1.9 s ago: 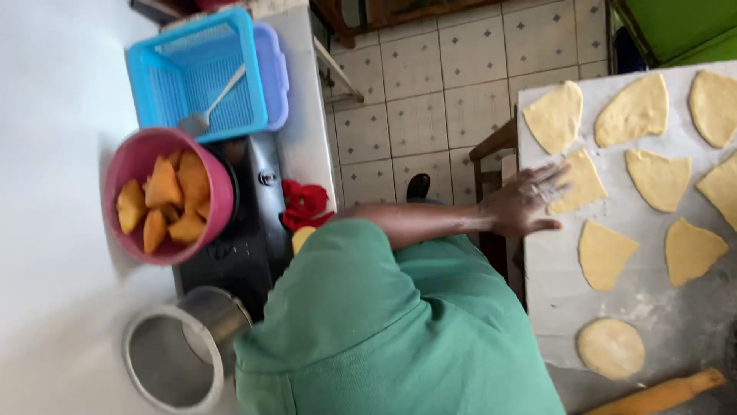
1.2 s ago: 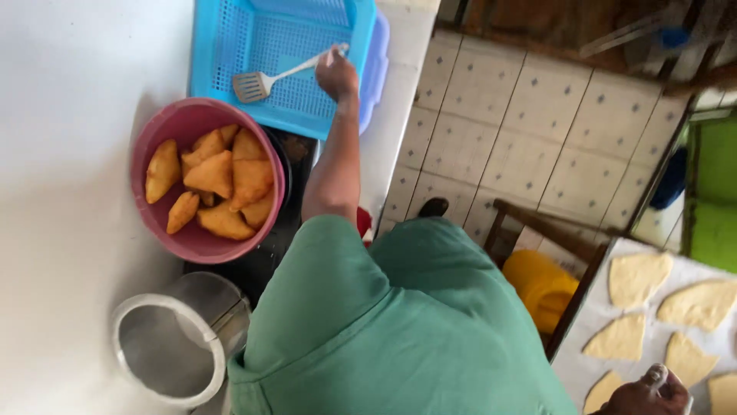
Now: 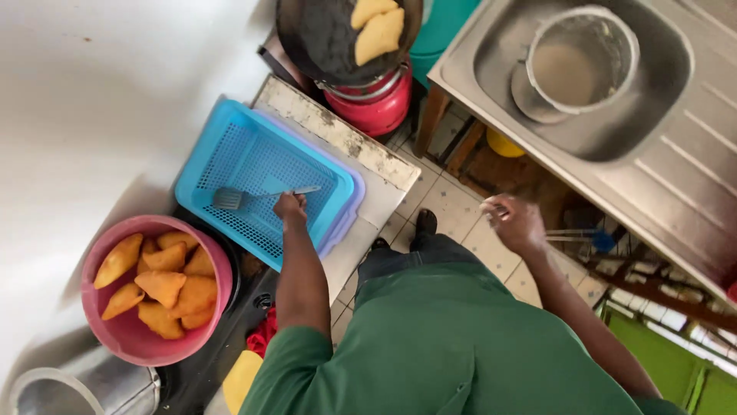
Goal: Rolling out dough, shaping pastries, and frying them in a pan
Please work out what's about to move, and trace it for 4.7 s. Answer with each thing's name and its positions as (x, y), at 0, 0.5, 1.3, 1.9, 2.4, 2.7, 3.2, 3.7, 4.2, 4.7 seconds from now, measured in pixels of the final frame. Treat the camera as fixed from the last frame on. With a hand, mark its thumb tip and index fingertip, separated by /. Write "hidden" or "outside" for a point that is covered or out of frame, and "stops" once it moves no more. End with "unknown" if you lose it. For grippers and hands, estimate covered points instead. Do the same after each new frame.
slotted metal spatula: (259, 196) (299, 161) (411, 31) (385, 13) (344, 32) (321, 50) (350, 60) (394, 8) (403, 36) (380, 35)
triangular pastry: (371, 9) (371, 9) (371, 9) (342, 15) (321, 39) (318, 56) (330, 43) (335, 8) stops
four-cornered pastry: (380, 37) (380, 37) (380, 37) (380, 37) (380, 37) (380, 37) (380, 37) (380, 37) (382, 27) (357, 32)
left hand: (288, 193)/(297, 195) (348, 196)/(351, 198) (316, 230)/(321, 223) (323, 222)/(328, 216) stops
right hand: (482, 212)/(484, 208) (354, 197)/(349, 190) (454, 46)/(458, 47) (427, 17)/(421, 10) (390, 42)/(387, 29) (389, 58)/(380, 50) (420, 62)/(409, 52) (453, 26)/(451, 18) (451, 48)/(446, 45) (444, 47)/(438, 38)

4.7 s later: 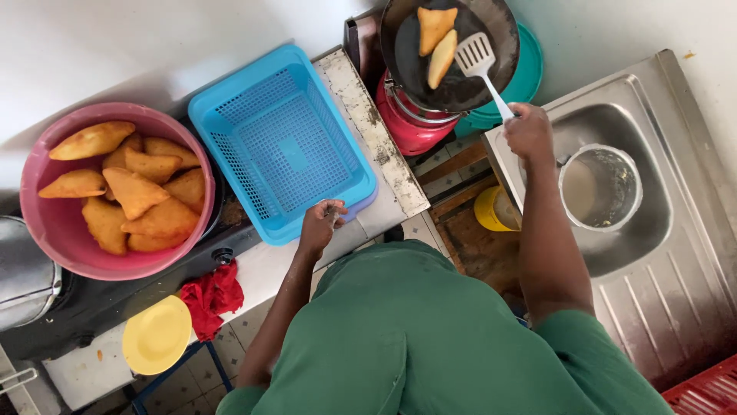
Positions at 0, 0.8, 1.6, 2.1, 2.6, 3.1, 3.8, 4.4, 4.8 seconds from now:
slotted metal spatula: (488, 84) (471, 73) (608, 42) (535, 64) (489, 51) (376, 132) hidden hidden hidden
four-cornered pastry: (441, 60) (426, 60) (461, 65) (461, 65) (461, 65) (461, 65) (461, 65) hidden hidden
left hand: (338, 210)/(343, 205) (337, 212)/(342, 209) (356, 210)/(365, 210) (369, 216)/(375, 210) (360, 238)/(367, 235) (323, 278)/(330, 270) (241, 368)/(246, 359) outside outside
right hand: (508, 117)/(506, 107) (493, 109)/(489, 96) (593, 81)/(601, 61) (543, 121)/(549, 103) (497, 105)/(490, 110) (395, 170)/(396, 182) (400, 196)/(418, 183) (214, 299)/(216, 293) outside

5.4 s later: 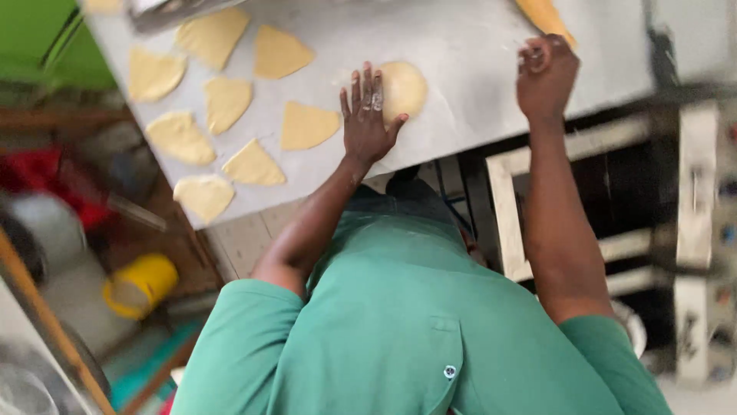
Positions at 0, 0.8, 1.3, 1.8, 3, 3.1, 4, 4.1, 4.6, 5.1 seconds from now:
wooden rolling pin: (541, 14) (541, 14) (541, 14) outside (406, 113) (406, 109) (407, 46) (410, 73) (480, 48) (500, 36)
raw dough triangle: (307, 126) (313, 126) (293, 121) stops
left hand: (402, 116)/(374, 76) (317, 136)/(283, 128) (279, 122)/(263, 122) (399, 99)/(372, 59) (380, 130)/(348, 94) (379, 110)/(345, 76) unknown
right hand: (525, 56)/(515, 59) (332, 136)/(338, 116) (318, 119)/(314, 108) (516, 26)/outside (433, 129)/(463, 84) (435, 106)/(463, 65) outside (441, 51)/(469, 13) (499, 99)/(530, 84) (402, 94)/(422, 79)

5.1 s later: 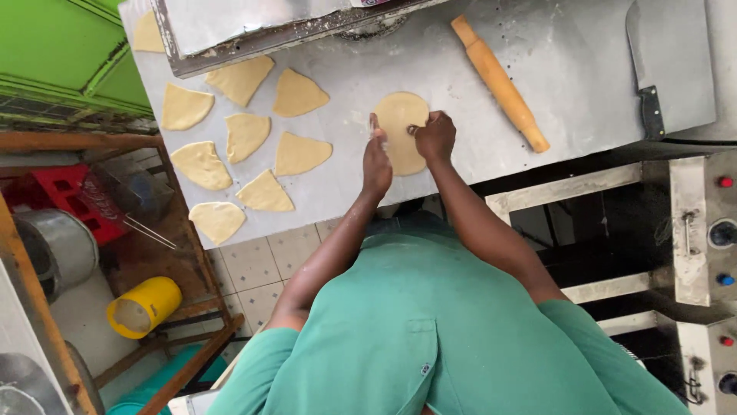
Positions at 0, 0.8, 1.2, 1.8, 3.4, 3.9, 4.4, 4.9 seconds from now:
wooden rolling pin: (500, 84) (527, 67) (411, 145) (411, 150) (420, 75) (410, 130) (417, 67) (442, 137)
round piece of dough: (402, 133) (412, 123) stops
left hand: (377, 131)/(375, 115) (340, 133)/(384, 112) (380, 151)/(353, 125) (385, 181)/(367, 144) (399, 73)/(379, 46) (396, 150)/(376, 118) (401, 59)/(380, 31) (413, 169)/(396, 132)
right hand: (408, 128)/(427, 116) (522, 94)/(542, 84) (429, 157)/(442, 133) (431, 185)/(462, 153) unknown

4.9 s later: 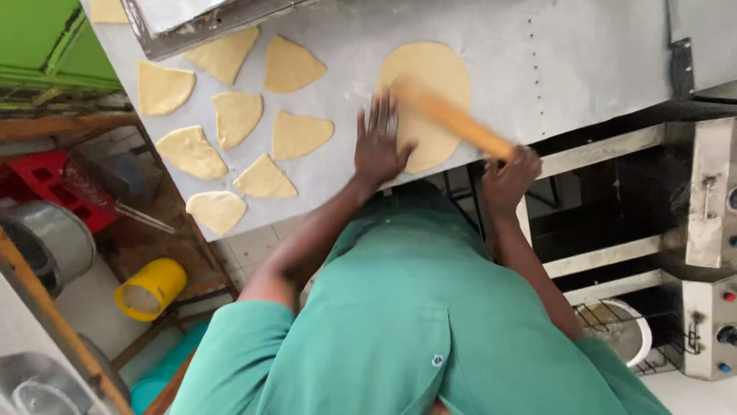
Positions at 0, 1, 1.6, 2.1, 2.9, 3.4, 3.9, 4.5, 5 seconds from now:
wooden rolling pin: (456, 121) (634, 61) (634, 61) (634, 61) (634, 61) (634, 61) (634, 61) (634, 61) (662, 50)
round piece of dough: (426, 104) (381, 121) (420, 136) (361, 184) (380, 167) (371, 168) (310, 175) (378, 132) (421, 101)
left hand: (419, 147)/(399, 108) (327, 113)/(352, 92) (368, 126)/(388, 98) (316, 161)/(350, 129) (301, 149)/(333, 119) (303, 171)/(339, 144) (285, 162)/(323, 141) (327, 112)/(368, 104) (371, 107)/(368, 96)
right hand: (495, 158)/(519, 147) (353, 153)/(350, 148) (439, 112)/(400, 106) (436, 58)/(482, 32) (394, 169)/(412, 157) (380, 170)/(387, 157) (357, 143)/(352, 131) (452, 121)/(409, 111) (618, 64)/(660, 56)

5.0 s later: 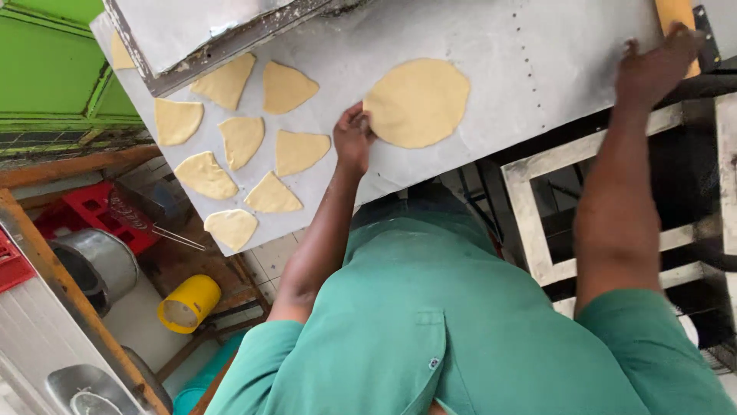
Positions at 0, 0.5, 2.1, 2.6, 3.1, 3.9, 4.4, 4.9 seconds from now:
wooden rolling pin: (676, 18) outside (412, 129) (425, 95) (407, 47) (424, 144) (407, 105) hidden
left hand: (368, 114)/(364, 103) (464, 117)/(441, 72) (398, 187)/(370, 157) (422, 144)/(387, 111) (395, 60)/(357, 26) (405, 185)/(380, 150) (390, 107)/(370, 66) unknown
right hand: (632, 39)/(678, 25) (666, 22)/(699, 10) (459, 184)/(471, 134) (471, 110)/(489, 58) (460, 13)/outside (454, 185)/(488, 144) (447, 120)/(482, 78) unknown

